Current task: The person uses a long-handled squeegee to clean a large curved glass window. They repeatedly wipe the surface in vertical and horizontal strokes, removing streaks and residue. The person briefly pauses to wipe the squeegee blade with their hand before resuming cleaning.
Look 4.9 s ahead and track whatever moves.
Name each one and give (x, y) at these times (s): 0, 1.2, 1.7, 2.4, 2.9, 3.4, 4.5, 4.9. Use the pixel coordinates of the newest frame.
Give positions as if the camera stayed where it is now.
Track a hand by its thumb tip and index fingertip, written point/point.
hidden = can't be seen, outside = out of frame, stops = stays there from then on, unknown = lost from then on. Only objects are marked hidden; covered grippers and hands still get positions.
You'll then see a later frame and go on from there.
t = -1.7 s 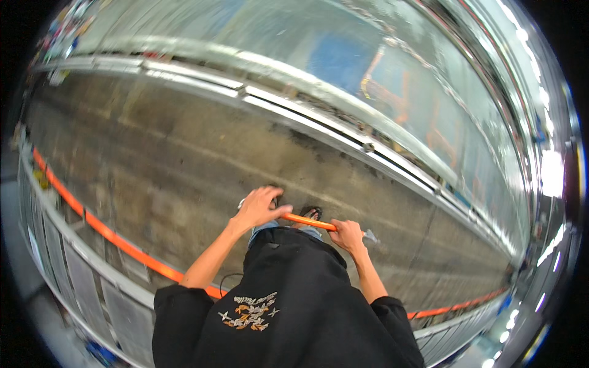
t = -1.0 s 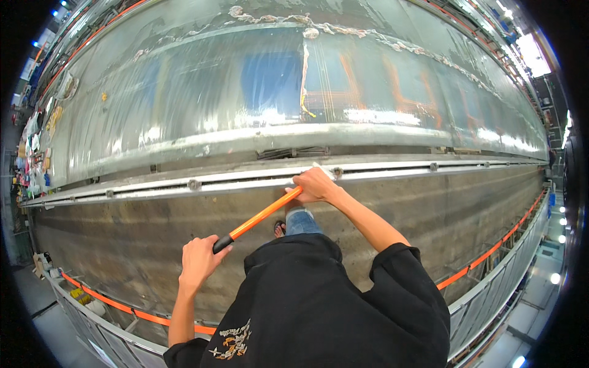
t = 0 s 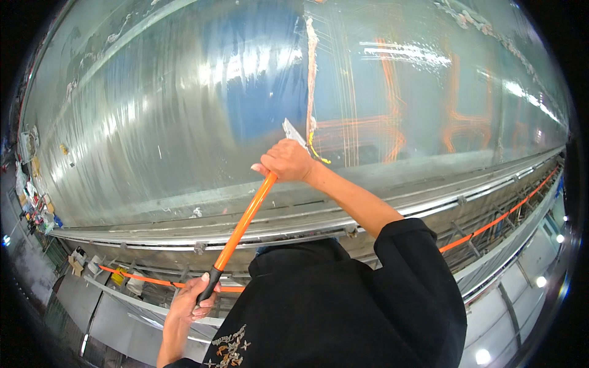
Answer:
orange long-handled scraper: (248, 215) (270, 244) (233, 57) (280, 262) (259, 150) (240, 152) (244, 31) (269, 241)
left hand: (203, 274)/(218, 291) (233, 303)/(246, 317) (165, 127)/(187, 158) (249, 315)/(261, 328) (200, 238)/(223, 274) (196, 236)/(218, 260) (192, 64)/(213, 93) (244, 302)/(259, 319)
right hand: (256, 168)/(280, 167) (269, 199)/(289, 197) (247, 9)/(270, 14) (278, 217)/(297, 217) (262, 93)/(286, 98) (241, 98)/(259, 103) outside (263, 187)/(283, 185)

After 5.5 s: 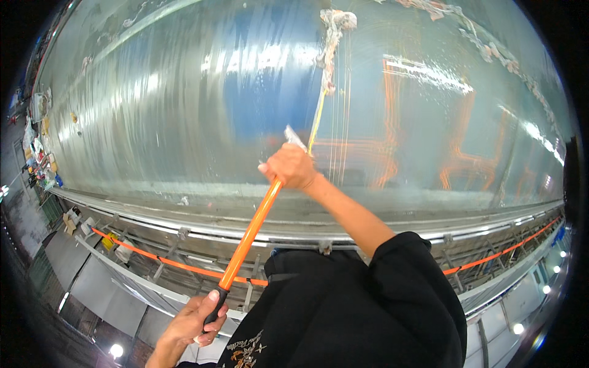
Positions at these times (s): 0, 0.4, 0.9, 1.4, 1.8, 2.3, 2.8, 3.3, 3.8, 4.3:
orange long-handled scraper: (256, 224) (250, 33) (264, 259) (263, 233) (267, 11) (256, 249) (274, 258) (272, 18) (260, 249) (282, 251)
left hand: (214, 291)/(221, 319) (184, 82)/(191, 115) (231, 308)/(238, 324) (226, 297)/(229, 323) (209, 43)/(217, 70) (227, 300)/(238, 319) (245, 311)/(247, 334) (216, 56)/(225, 87) (231, 299)/(239, 320) (253, 306)/(253, 331)
right hand: (259, 169)/(281, 174) outside (265, 219)/(282, 219) (267, 177)/(288, 183) outside (258, 195)/(277, 194) (276, 204)/(295, 208) outside (262, 195)/(281, 195) (282, 191)/(302, 198)

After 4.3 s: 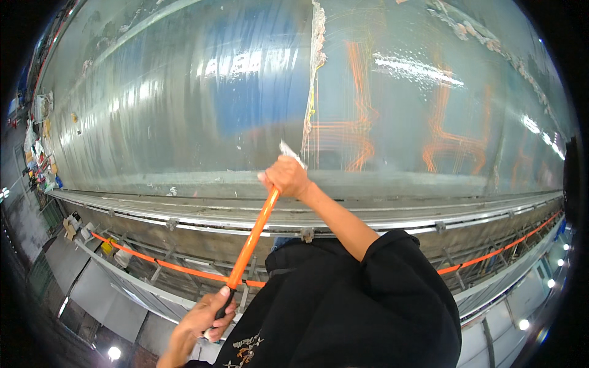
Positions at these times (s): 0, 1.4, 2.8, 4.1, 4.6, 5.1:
orange long-handled scraper: (257, 232) (269, 244) (282, 253) (290, 261) (289, 136) (281, 88)
left hand: (226, 286)/(227, 314) (243, 296)/(245, 319) (260, 304)/(259, 324) (266, 304)/(269, 322) (257, 202)/(256, 256) (246, 131)/(252, 177)
right hand: (259, 176)/(279, 183) (270, 190)/(289, 193) (281, 205)/(299, 209) (289, 216)/(306, 218) (285, 82)/(306, 89) (287, 45)/(306, 47)

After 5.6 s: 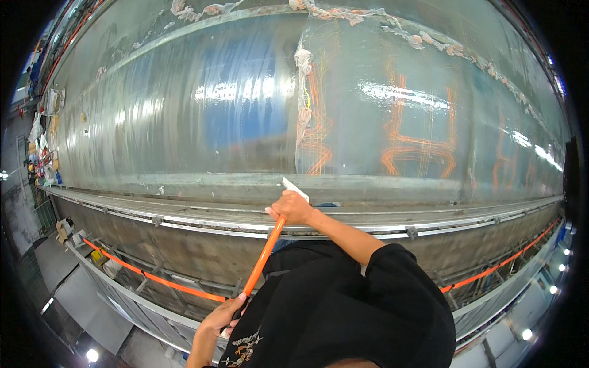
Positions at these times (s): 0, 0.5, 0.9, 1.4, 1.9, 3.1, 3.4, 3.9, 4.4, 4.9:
orange long-handled scraper: (266, 253) (264, 89) (258, 120) (257, 237) (285, 32) (272, 49) (248, 190) (251, 125) (243, 136) (216, 217)
left hand: (243, 294)/(241, 316) (228, 125)/(226, 158) (228, 163)/(230, 195) (239, 278)/(242, 303) (263, 51)/(265, 73) (243, 61)/(243, 84) (222, 229)/(223, 262) (212, 167)/(207, 205) (209, 172)/(205, 206) (194, 259)/(184, 257)
right hand: (268, 212)/(285, 214) (268, 62)/(286, 68) (259, 91)/(278, 94) (251, 206)/(268, 203) (283, 9)/(298, 18) (273, 22)/(286, 33) (248, 146)/(264, 155) (250, 94)/(265, 105) (248, 101)/(264, 110) (232, 186)/(240, 181)

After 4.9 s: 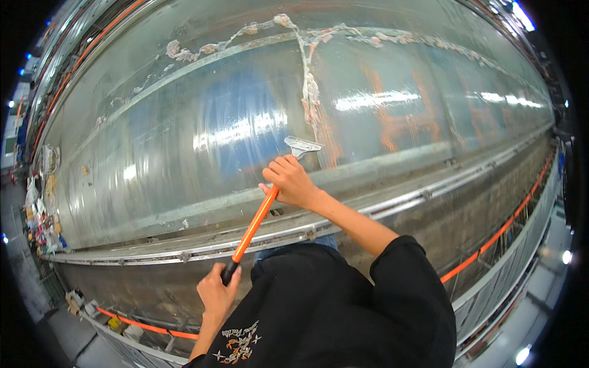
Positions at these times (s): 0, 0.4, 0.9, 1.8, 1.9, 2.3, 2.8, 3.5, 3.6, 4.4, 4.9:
orange long-handled scraper: (259, 217) (274, 239) (284, 185) (257, 131) (258, 154) (276, 174) (229, 229) (229, 229) (229, 229) (229, 229) (253, 203)
left hand: (240, 271)/(228, 273) (245, 272)/(237, 271) (238, 227)/(237, 252) (228, 182)/(235, 204) (233, 199)/(242, 220) (264, 225)/(258, 226) (264, 231)/(273, 215) (267, 276)/(268, 250) (272, 284)/(271, 255) (248, 214)/(246, 223) (261, 232)/(253, 231)
right hand: (267, 187)/(274, 180) (285, 207)/(299, 208) (284, 170)/(299, 176) (268, 124)/(255, 108) (267, 138)/(252, 102) (451, 156)/(416, 98) (447, 233)/(391, 147) (427, 284)/(376, 188) (428, 274)/(371, 184) (402, 206)/(373, 191) (324, 220)/(329, 209)

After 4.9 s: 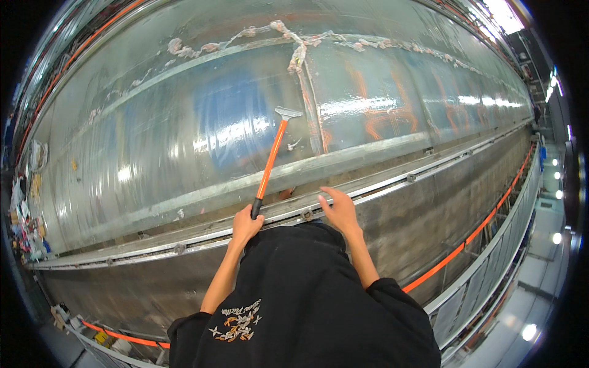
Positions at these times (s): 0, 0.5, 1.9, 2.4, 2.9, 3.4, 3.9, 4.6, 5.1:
orange long-handled scraper: (270, 164) (297, 199) (298, 116) (297, 115) (290, 42) (287, 160) (300, 53) (304, 165) (313, 105)
left hand: (261, 217)/(253, 217) (244, 262)/(236, 261) (236, 213)/(244, 234) (245, 208)/(245, 233) (239, 80)/(242, 93) (238, 249)/(242, 270) (246, 131)/(249, 150) (256, 247)/(253, 271) (264, 191)/(258, 217)
right hand: (324, 198)/(327, 189) (286, 197)/(301, 195) (270, 160)/(284, 160) (281, 162)/(297, 163) (273, 55)/(282, 59) (275, 185)/(291, 187) (271, 98)/(286, 102) (290, 195)/(303, 197) (292, 151)/(307, 153)

